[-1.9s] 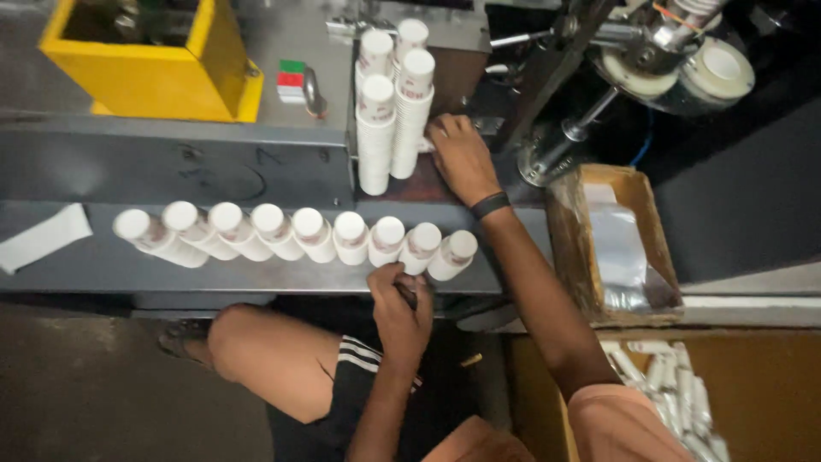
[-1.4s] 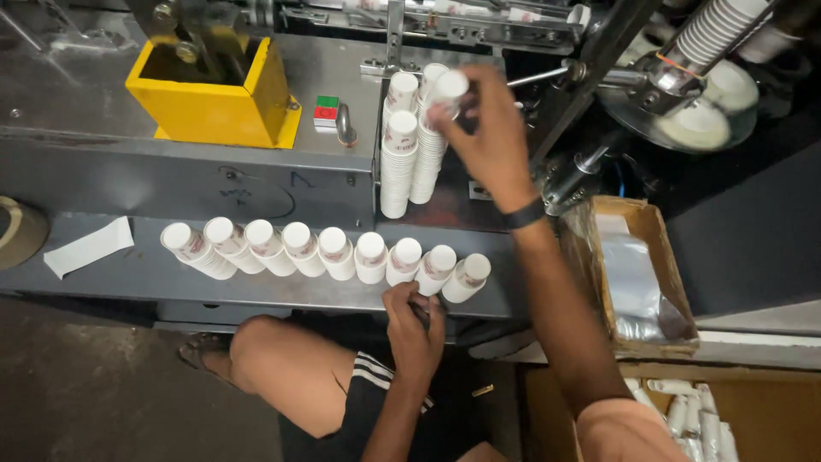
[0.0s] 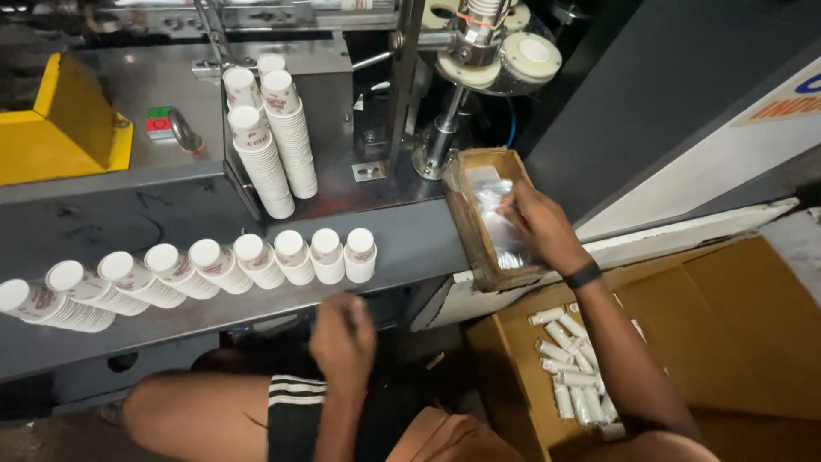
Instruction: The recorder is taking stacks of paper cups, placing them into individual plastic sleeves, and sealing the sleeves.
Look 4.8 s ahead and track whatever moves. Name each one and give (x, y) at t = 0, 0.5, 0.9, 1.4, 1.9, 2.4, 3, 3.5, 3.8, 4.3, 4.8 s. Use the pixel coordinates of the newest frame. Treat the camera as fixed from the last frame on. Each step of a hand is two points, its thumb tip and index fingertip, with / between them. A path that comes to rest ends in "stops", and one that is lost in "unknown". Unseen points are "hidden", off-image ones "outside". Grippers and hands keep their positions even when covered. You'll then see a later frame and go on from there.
bunch of clear plastic sleeves: (499, 221) (548, 221) (512, 210) (371, 400) outside (218, 433) outside outside outside (316, 451) (325, 418)
clear plastic sleeve: hidden hidden hidden hidden hidden hidden hidden hidden hidden outside (236, 383)
left hand: (359, 299)/(351, 297) (531, 249)/(527, 234) (491, 232)/(480, 239) (358, 397)/(364, 387) outside outside/(274, 455) outside outside outside outside (288, 435)/(275, 442)
right hand: (498, 209)/(507, 205) (577, 210)/(584, 202) (552, 175)/(558, 157) (379, 414)/(373, 365) outside (232, 398)/(225, 363) (275, 438)/(243, 390) outside outside (333, 433)/(306, 424) (307, 420)/(291, 410)

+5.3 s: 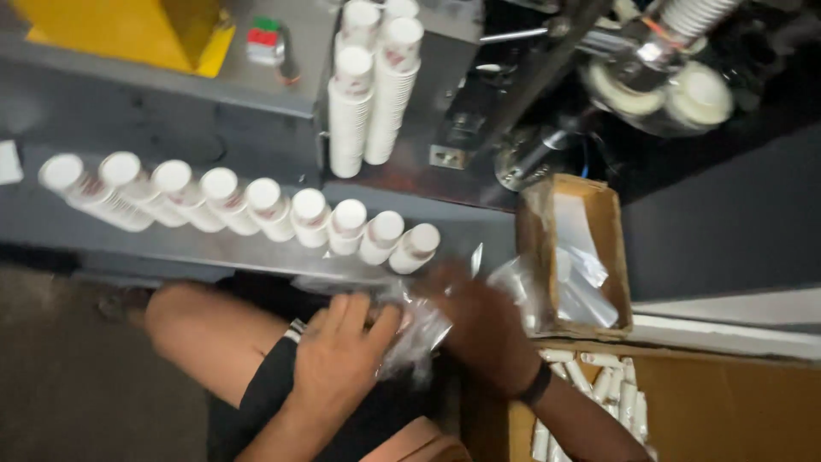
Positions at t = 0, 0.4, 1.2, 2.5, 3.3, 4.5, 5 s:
bunch of clear plastic sleeves: (421, 336) (465, 274) (460, 269) (408, 395) (392, 424) (422, 252) (367, 436)
short stack of paper cups: (414, 249) (415, 253) (414, 253) (362, 390) hidden hidden hidden
short stack of paper cups: (381, 237) (381, 237) (381, 237) (381, 237) (381, 237) (385, 226) (370, 326)
clear plastic sleeve: (366, 302) (338, 304) (357, 283) (356, 388) hidden hidden hidden
clear plastic sleeve: hidden hidden hidden hidden (332, 417) (381, 245) (364, 336)
left hand: (393, 334)/(392, 321) (383, 320)/(403, 287) (415, 295)/(422, 275) (375, 404)/(380, 371) (299, 399)/(276, 423) (379, 284)/(391, 263) (361, 400)/(358, 360)
right hand: (432, 311)/(416, 296) (451, 258)/(451, 227) (442, 262)/(447, 223) (392, 391)/(383, 353) (392, 409)/(373, 372) (428, 241)/(412, 221) (331, 457)/(324, 445)

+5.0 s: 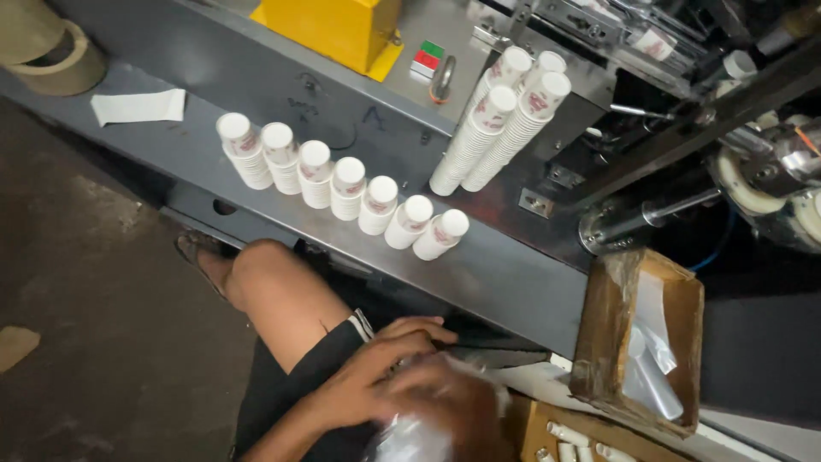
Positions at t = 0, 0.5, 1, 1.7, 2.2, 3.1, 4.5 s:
bunch of clear plastic sleeves: (417, 434) (440, 409) (514, 378) (444, 397) (422, 414) (402, 408) (488, 251)
short stack of paper cups: (442, 332) (392, 429) hidden hidden hidden hidden hidden
short stack of paper cups: (441, 235) (441, 235) (441, 235) (441, 235) (441, 235) (441, 235) (463, 224)
clear plastic sleeve: (439, 339) (395, 424) hidden hidden hidden hidden hidden
clear plastic sleeve: hidden hidden hidden hidden (388, 377) (361, 337) (460, 222)
left hand: (430, 397)/(436, 359) (401, 397)/(400, 355) (440, 385)/(452, 383) (405, 378)/(393, 378) (371, 363)/(378, 368) (402, 368)/(405, 367) (459, 268)/(474, 241)
right hand: (380, 440)/(376, 427) (425, 380)/(407, 357) (483, 361)/(468, 342) (431, 373)/(423, 326) (436, 375)/(419, 358) (414, 380)/(414, 376) (471, 251)/(477, 212)

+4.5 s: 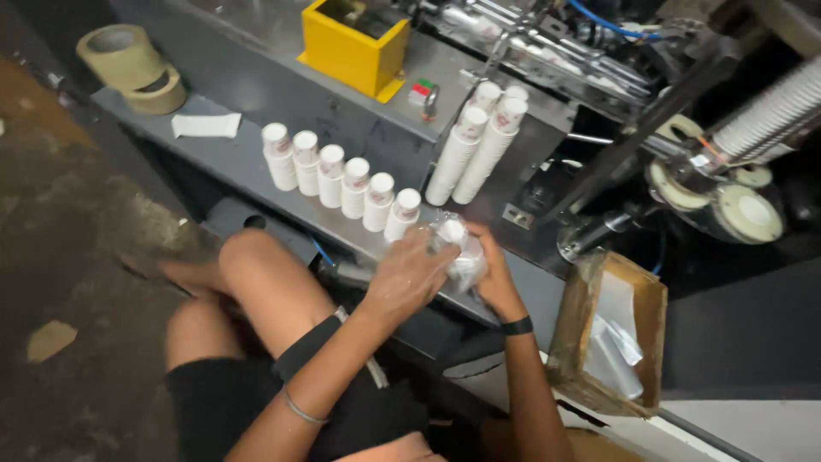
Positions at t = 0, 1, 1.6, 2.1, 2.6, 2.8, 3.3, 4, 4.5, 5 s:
bunch of clear plastic sleeves: (470, 264) (459, 377) (425, 371) (409, 379) (331, 385) (332, 384) (380, 344) (344, 415) (416, 318) (377, 342)
short stack of paper cups: (448, 240) hidden (384, 360) hidden hidden hidden hidden hidden hidden hidden
short stack of paper cups: (402, 216) (402, 216) (402, 216) (402, 216) (402, 216) (402, 216) (402, 216) (402, 216) (412, 277) (335, 344)
clear plastic sleeve: (444, 236) hidden (387, 353) hidden hidden hidden hidden hidden hidden hidden
clear plastic sleeve: hidden hidden hidden hidden hidden hidden (227, 361) (343, 349) (407, 269) (331, 324)
left hand: (441, 275)/(454, 250) (406, 357)/(401, 337) (378, 372)/(384, 358) (389, 389)/(395, 372) (330, 387)/(322, 395) (306, 378)/(295, 392) (153, 388)/(161, 394) (349, 381)/(364, 387) (379, 313)/(385, 295) (332, 348)/(341, 323)
right hand: (455, 264)/(459, 230) (406, 387)/(406, 379) (417, 358)/(417, 332) (422, 398)/(410, 335) (327, 413)/(318, 365) (318, 392)/(320, 392) (374, 359)/(357, 347) (359, 396)/(359, 392) (429, 302)/(419, 280) (332, 304)/(331, 299)

